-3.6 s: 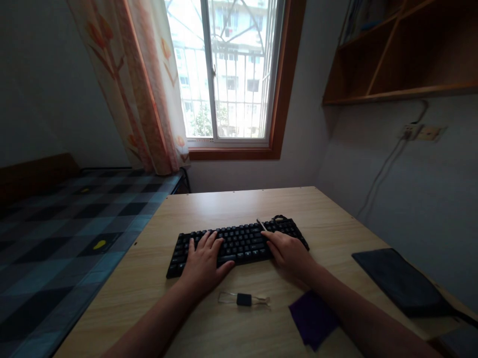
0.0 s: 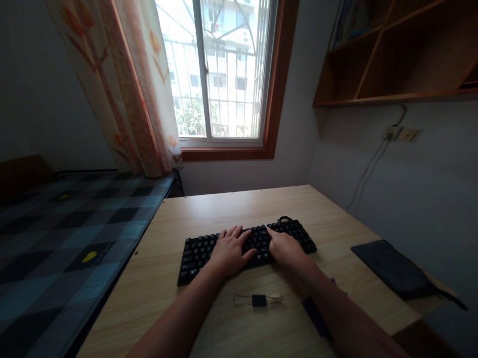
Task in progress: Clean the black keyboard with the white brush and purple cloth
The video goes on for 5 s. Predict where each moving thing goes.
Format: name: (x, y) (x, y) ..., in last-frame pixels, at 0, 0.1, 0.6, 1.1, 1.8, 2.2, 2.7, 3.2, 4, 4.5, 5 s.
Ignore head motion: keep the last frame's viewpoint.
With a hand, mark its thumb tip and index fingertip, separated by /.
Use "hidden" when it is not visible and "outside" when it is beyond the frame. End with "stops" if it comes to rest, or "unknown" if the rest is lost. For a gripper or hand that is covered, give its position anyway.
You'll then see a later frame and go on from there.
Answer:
white toothbrush-style brush: (267, 228) (267, 228) (272, 240) (288, 263) (270, 234) (288, 269) (284, 223) (297, 250) (283, 224) (301, 253) (289, 238)
right hand: (274, 240)/(267, 228) (275, 241)/(268, 228) (281, 257)/(272, 245) (298, 267)/(282, 259) (280, 249)/(270, 240) (304, 280)/(287, 270) (288, 233)/(277, 227) (309, 266)/(295, 256) (290, 234)/(278, 229) (316, 269)/(297, 260) (304, 248)/(290, 239)

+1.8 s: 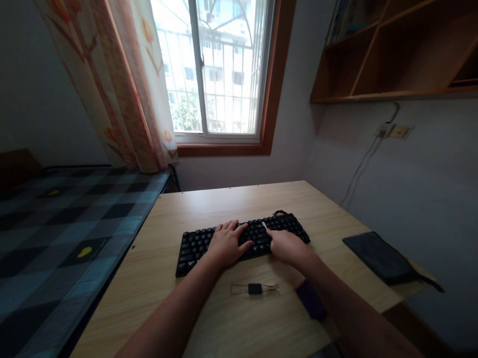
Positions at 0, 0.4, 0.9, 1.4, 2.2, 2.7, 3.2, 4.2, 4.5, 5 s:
white toothbrush-style brush: (266, 228) (282, 260) (279, 217) (291, 243) (279, 218) (295, 245) (284, 231) (283, 236) (281, 236) (294, 221)
right hand: (275, 242)/(266, 234) (297, 270)/(282, 261) (283, 226)/(273, 222) (302, 257)/(290, 248) (285, 228)/(273, 223) (309, 260)/(291, 252) (298, 240)/(284, 232) (298, 248)/(286, 238) (296, 249)/(282, 237) (305, 231)/(291, 222)

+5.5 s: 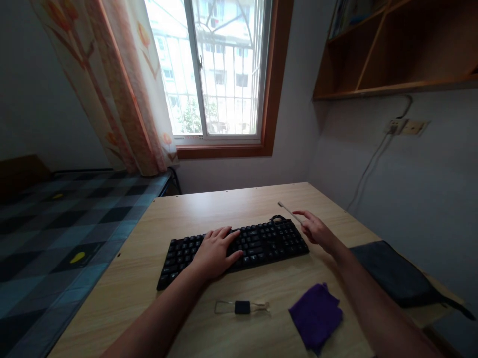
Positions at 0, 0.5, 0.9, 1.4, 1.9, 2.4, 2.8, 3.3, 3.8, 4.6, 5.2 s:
white toothbrush-style brush: (294, 216) (284, 225) (295, 224) (292, 223) (302, 223) (302, 228) (314, 246) (335, 256) (290, 211) (273, 227) (289, 223)
right hand: (301, 224)/(292, 214) (292, 235)/(280, 225) (298, 229)/(289, 222) (298, 230)/(288, 222) (307, 227)/(298, 220) (298, 230)/(290, 225) (312, 252)/(299, 245) (340, 262)/(324, 251) (296, 215)/(290, 214) (285, 230)/(274, 228) (299, 224)/(289, 223)

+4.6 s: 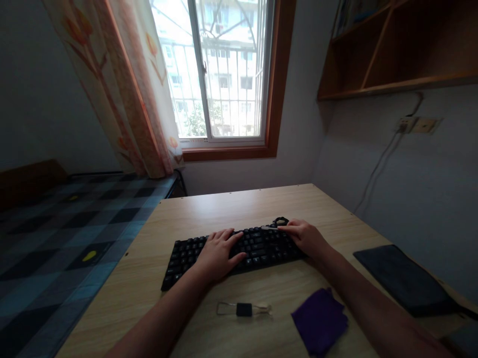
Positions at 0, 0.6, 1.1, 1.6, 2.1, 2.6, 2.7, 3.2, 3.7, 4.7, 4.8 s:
white toothbrush-style brush: (276, 229) (293, 225) (295, 223) (310, 223) (288, 223) (275, 226) (276, 226) (275, 229) (292, 226) (312, 206) (313, 207)
left hand: (245, 254)/(243, 234) (245, 253)/(242, 234) (244, 254)/(242, 234) (244, 254)/(242, 234) (244, 254)/(242, 234) (245, 255)/(246, 242) (245, 255)/(246, 243) (245, 255)/(246, 243) (245, 256)/(246, 243) (223, 261)/(219, 246) (226, 264)/(220, 246)
right hand: (288, 232)/(277, 230) (303, 226)/(293, 225) (306, 226)/(295, 223) (317, 225)/(309, 223) (299, 227)/(288, 223) (289, 232)/(276, 227) (290, 231)/(277, 226) (290, 232)/(276, 228) (308, 226)/(292, 224) (313, 215)/(310, 207) (314, 215)/(310, 207)

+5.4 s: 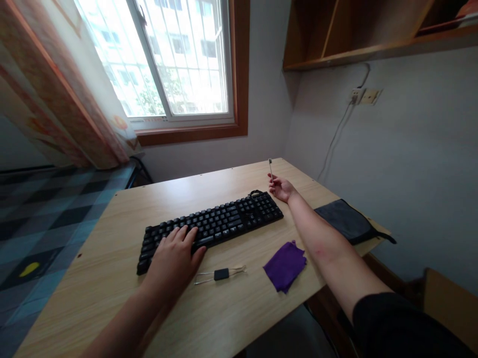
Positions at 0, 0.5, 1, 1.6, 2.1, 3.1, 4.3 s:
white toothbrush-style brush: (272, 174) (262, 177) (260, 177) (260, 179) (260, 179) (160, 232) (249, 202)
left hand: (203, 246)/(195, 229) (204, 246)/(196, 229) (204, 246)/(196, 229) (204, 246)/(197, 229) (203, 251)/(197, 231) (197, 250)/(185, 248) (196, 248)/(185, 249)
right hand: (273, 183)/(269, 175) (264, 181)/(260, 177) (264, 182)/(259, 179) (264, 183)/(258, 180) (265, 185)/(260, 180) (179, 226)/(162, 232) (261, 196)/(252, 203)

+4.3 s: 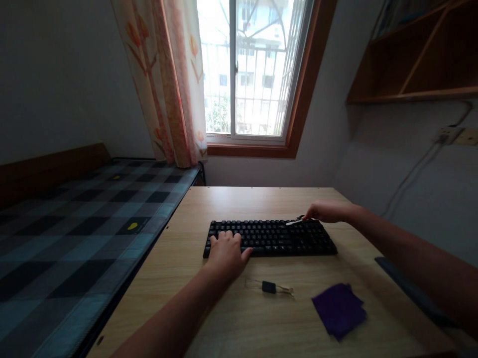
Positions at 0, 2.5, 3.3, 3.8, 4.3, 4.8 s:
white toothbrush-style brush: (300, 221) (315, 222) (223, 254) (262, 253) (339, 249) (326, 261)
left hand: (251, 247)/(239, 245) (251, 246)/(238, 246) (219, 222)/(225, 216) (221, 224)/(227, 221) stops
right hand: (316, 219)/(303, 223) (331, 228)/(311, 223) (233, 259)/(222, 257) (271, 255)/(261, 255) (356, 254)/(338, 250) (342, 261)/(323, 255)

